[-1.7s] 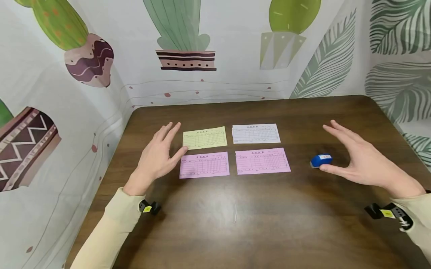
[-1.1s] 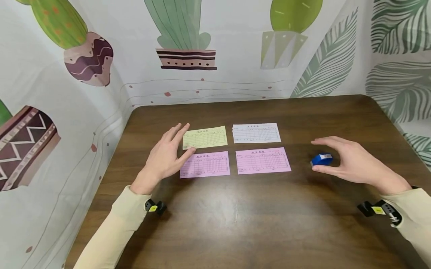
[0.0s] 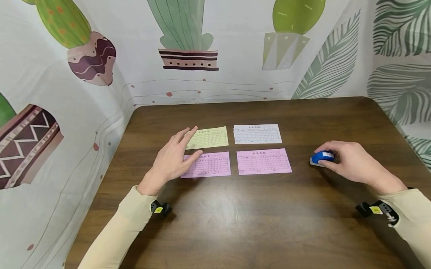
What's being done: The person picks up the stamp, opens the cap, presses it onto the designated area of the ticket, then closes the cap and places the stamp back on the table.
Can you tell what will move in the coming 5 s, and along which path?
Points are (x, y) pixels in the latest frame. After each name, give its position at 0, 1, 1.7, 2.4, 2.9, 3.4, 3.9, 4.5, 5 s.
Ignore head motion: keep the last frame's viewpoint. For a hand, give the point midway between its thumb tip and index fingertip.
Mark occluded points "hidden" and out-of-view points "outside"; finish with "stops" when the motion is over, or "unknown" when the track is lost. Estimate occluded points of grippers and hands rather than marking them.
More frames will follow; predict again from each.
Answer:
blue stamp: (323, 158) (309, 150) (293, 146) (274, 147) (270, 148) (270, 148) (270, 150) (285, 143) (293, 143)
grey stamp cap: (312, 162) (298, 153) (283, 149) (263, 149) (258, 150) (257, 150) (258, 151) (246, 153) (231, 154)
left hand: (200, 140) (211, 137) (235, 140) (260, 149) (263, 153) (262, 154) (263, 157) (250, 157) (233, 158)
right hand: (320, 160) (308, 151) (292, 147) (273, 148) (270, 149) (269, 151) (271, 153) (285, 144) (294, 143)

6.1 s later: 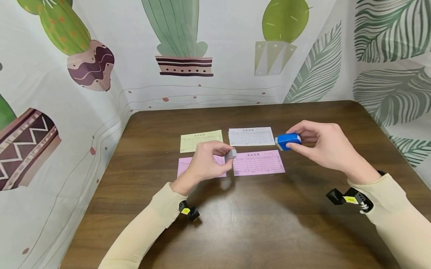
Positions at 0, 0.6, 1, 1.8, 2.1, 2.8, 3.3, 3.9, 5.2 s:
blue stamp: (288, 141) (290, 142) (292, 141) (294, 141) (294, 141) (296, 140) (298, 142) (298, 142) (301, 143)
grey stamp cap: (231, 155) (241, 157) (250, 159) (266, 167) (271, 168) (286, 178) (288, 183) (294, 188) (297, 189)
left hand: (233, 156) (244, 159) (254, 162) (271, 169) (276, 170) (291, 179) (293, 184) (299, 189) (302, 190)
right hand: (290, 142) (292, 142) (293, 141) (295, 141) (295, 141) (298, 141) (299, 142) (299, 142) (302, 144)

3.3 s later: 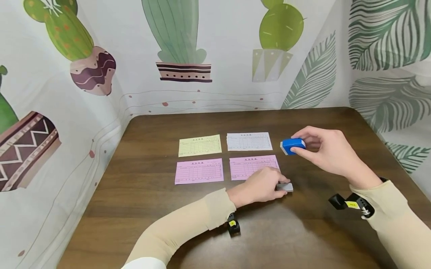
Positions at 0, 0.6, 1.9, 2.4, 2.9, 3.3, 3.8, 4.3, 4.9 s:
blue stamp: (293, 146) (294, 146) (296, 148) (293, 147) (286, 146) (283, 147) (281, 147) (279, 146) (274, 145)
grey stamp cap: (285, 187) (290, 192) stops
left hand: (289, 188) (295, 193) (298, 195) (279, 177) (252, 161) (227, 148) (205, 140) (196, 142) (196, 143)
right hand: (294, 146) (294, 146) (297, 148) (294, 148) (286, 147) (283, 147) (282, 148) (280, 148) (274, 146)

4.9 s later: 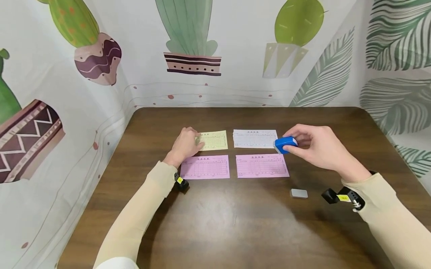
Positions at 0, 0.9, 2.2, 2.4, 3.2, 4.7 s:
blue stamp: (286, 144) (237, 131) (221, 140) (221, 142) stops
right hand: (286, 145) (234, 129) (218, 140) (217, 142) stops

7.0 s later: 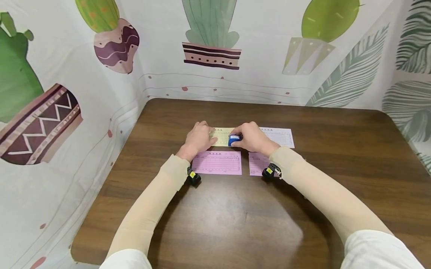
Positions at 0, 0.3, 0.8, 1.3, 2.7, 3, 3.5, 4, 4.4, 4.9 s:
blue stamp: (234, 140) (235, 141) (235, 140) (235, 140) (239, 132) (239, 130) (241, 129) (241, 128) (242, 127) (243, 126)
right hand: (231, 141) (232, 140) (232, 141) (232, 141) (235, 132) (236, 131) (238, 129) (238, 128) stops

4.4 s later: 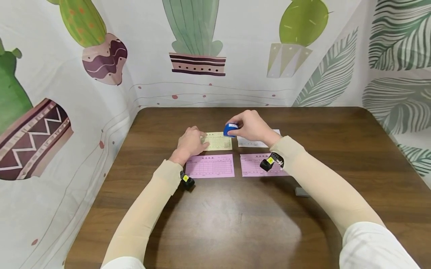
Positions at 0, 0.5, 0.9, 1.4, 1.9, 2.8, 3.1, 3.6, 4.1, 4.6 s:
blue stamp: (231, 130) (232, 129) (234, 128) (236, 126) (238, 125) (245, 122) (248, 122) (254, 122) (258, 120) (266, 119)
right hand: (228, 130) (229, 129) (231, 129) (233, 126) (235, 125) (242, 123) (245, 123) (252, 121) (257, 120) (265, 118)

